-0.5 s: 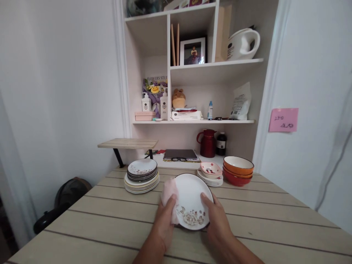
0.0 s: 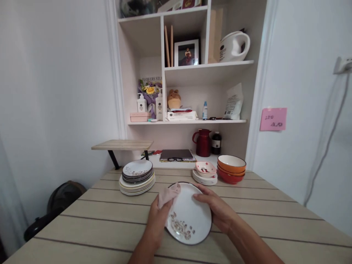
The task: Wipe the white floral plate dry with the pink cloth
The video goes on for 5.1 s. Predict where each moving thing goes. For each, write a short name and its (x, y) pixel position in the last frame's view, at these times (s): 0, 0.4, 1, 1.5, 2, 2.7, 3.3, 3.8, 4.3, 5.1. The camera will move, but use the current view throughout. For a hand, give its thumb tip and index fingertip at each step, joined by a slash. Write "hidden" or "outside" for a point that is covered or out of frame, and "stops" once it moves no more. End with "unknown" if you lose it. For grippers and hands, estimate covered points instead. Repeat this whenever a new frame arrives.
white floral plate: (188, 213) (186, 212) (197, 189) (191, 212) (192, 211) (193, 207) (194, 208) (194, 208) (194, 208) (193, 211)
pink cloth: (168, 195) (165, 196) (185, 209) (174, 191) (194, 202) (202, 193) (190, 201) (192, 183) (200, 193) (204, 195)
left hand: (174, 198)/(170, 191) (172, 195)/(171, 190) (186, 205)/(184, 202) (180, 201)/(168, 187) (187, 212)/(189, 197) (208, 212)/(210, 203) (187, 215)/(198, 211) (193, 206)/(200, 194) (201, 209)/(210, 207) (206, 214)/(216, 212)
right hand: (194, 197)/(189, 186) (192, 192)/(190, 187) (207, 186)/(210, 184) (201, 199)/(195, 199) (204, 197)/(197, 196) (206, 195)/(201, 192) (210, 193)/(201, 192) (211, 194)/(202, 193) (210, 193)/(200, 193) (209, 193)/(198, 196)

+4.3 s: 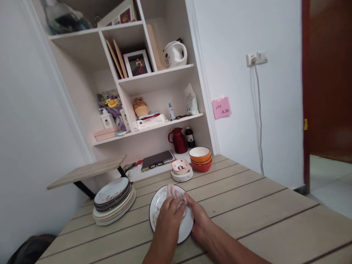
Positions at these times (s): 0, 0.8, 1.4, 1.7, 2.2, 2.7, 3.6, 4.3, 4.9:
white floral plate: (172, 214) (171, 218) (173, 212) (170, 220) (173, 212) (176, 205) (175, 213) (173, 215) (170, 218)
pink cloth: (175, 196) (178, 197) (172, 209) (177, 192) (171, 206) (183, 219) (162, 195) (167, 194) (174, 202)
left hand: (178, 212)/(186, 206) (182, 215)/(190, 209) (172, 232)/(183, 220) (178, 210)/(187, 202) (171, 225)/(179, 215) (186, 232)/(192, 229) (171, 211)/(175, 203) (174, 208)/(179, 197) (182, 220)/(189, 206)

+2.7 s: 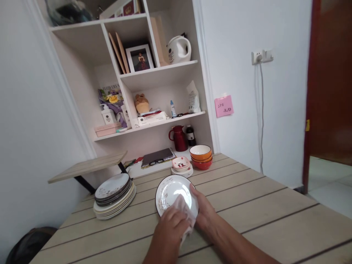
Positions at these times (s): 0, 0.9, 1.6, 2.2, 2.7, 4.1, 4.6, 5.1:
white floral plate: (177, 200) (175, 208) (173, 210) (170, 212) (176, 206) hidden (178, 206) (168, 199)
pink cloth: (183, 213) (163, 190) (168, 190) (174, 198) (161, 202) (175, 207) (161, 211) (156, 212)
left hand: (186, 226)/(193, 224) (171, 206)/(176, 199) (175, 203)/(179, 193) (182, 215)/(189, 201) (167, 211)/(170, 200) (174, 209)/(178, 199) (162, 204)/(156, 196) (158, 200)/(157, 200)
right hand: (188, 184)/(179, 191) (183, 190)/(178, 191) (182, 190)/(177, 190) (182, 191)/(174, 194) (185, 188)/(180, 189) unknown

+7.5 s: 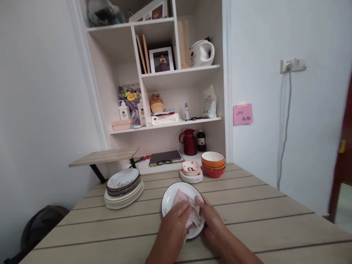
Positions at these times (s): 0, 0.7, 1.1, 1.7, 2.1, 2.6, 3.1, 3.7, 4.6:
white floral plate: (183, 210) (187, 207) (181, 210) (182, 211) (184, 210) (183, 212) (188, 204) (184, 210) (191, 201)
pink cloth: (188, 209) (179, 208) (185, 199) (181, 203) (178, 191) (188, 196) (184, 214) (176, 189) (178, 198)
left hand: (187, 223)/(194, 208) (177, 217)/(185, 210) (185, 208)/(193, 199) (182, 218)/(192, 207) (180, 203)/(185, 190) (195, 216)/(201, 205) (182, 223)/(188, 214) (178, 199)/(182, 190) (173, 208)/(182, 196)
right hand: (193, 196)/(193, 192) (197, 194)/(196, 191) (191, 196)/(189, 192) (192, 196)/(189, 194) (197, 190)/(188, 190) (194, 191)/(187, 194) (201, 188)/(196, 189) (196, 191)/(190, 191) (198, 190)/(198, 189)

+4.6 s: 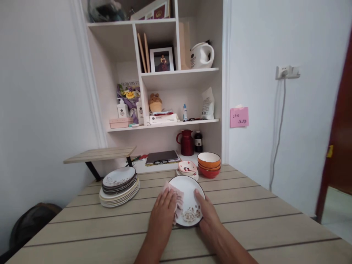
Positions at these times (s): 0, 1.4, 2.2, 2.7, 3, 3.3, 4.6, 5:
white floral plate: (186, 201) (175, 216) (176, 218) (177, 217) (177, 217) (174, 221) (179, 210) (173, 218)
pink cloth: (173, 197) (174, 197) (177, 198) (163, 199) (172, 196) (157, 196) (171, 200) (175, 201)
left hand: (167, 207)/(177, 196) (177, 209)/(184, 201) (179, 212)/(186, 204) (160, 203)/(161, 195) (173, 210)/(178, 203) (156, 201)/(158, 194) (167, 209)/(170, 192) (175, 212)/(181, 201)
right hand: (193, 190)/(193, 189) (183, 200)/(183, 192) (185, 199)/(184, 193) (186, 197)/(185, 195) (185, 198)/(185, 194) (183, 200)/(182, 196) (190, 194)/(187, 192) (185, 196)/(179, 196)

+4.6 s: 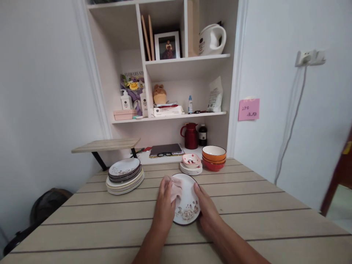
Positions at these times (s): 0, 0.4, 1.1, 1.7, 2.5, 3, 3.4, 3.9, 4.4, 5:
white floral plate: (183, 199) (177, 206) (184, 197) (172, 213) (188, 193) (182, 204) (184, 204) (192, 192) (180, 197) (174, 191)
pink cloth: (175, 189) (179, 191) (176, 196) (174, 192) (184, 197) (162, 186) (162, 193) (171, 200) (160, 197) (155, 191)
left hand: (171, 197)/(173, 182) (178, 200)/(185, 190) (175, 204)/(183, 203) (171, 196)/(173, 187) (195, 215)/(198, 215) (164, 189)/(161, 181) (164, 186)/(164, 183) (174, 189)/(176, 188) (166, 189)/(165, 188) (161, 186)/(160, 182)
right hand: (194, 184)/(190, 182) (189, 186)/(182, 186) (196, 182)/(190, 183) (184, 190)/(178, 188) (202, 178)/(195, 180) (189, 188)/(187, 184) (191, 186)/(189, 181) (200, 183)/(203, 178) (189, 193)/(188, 184) (177, 176)/(176, 174)

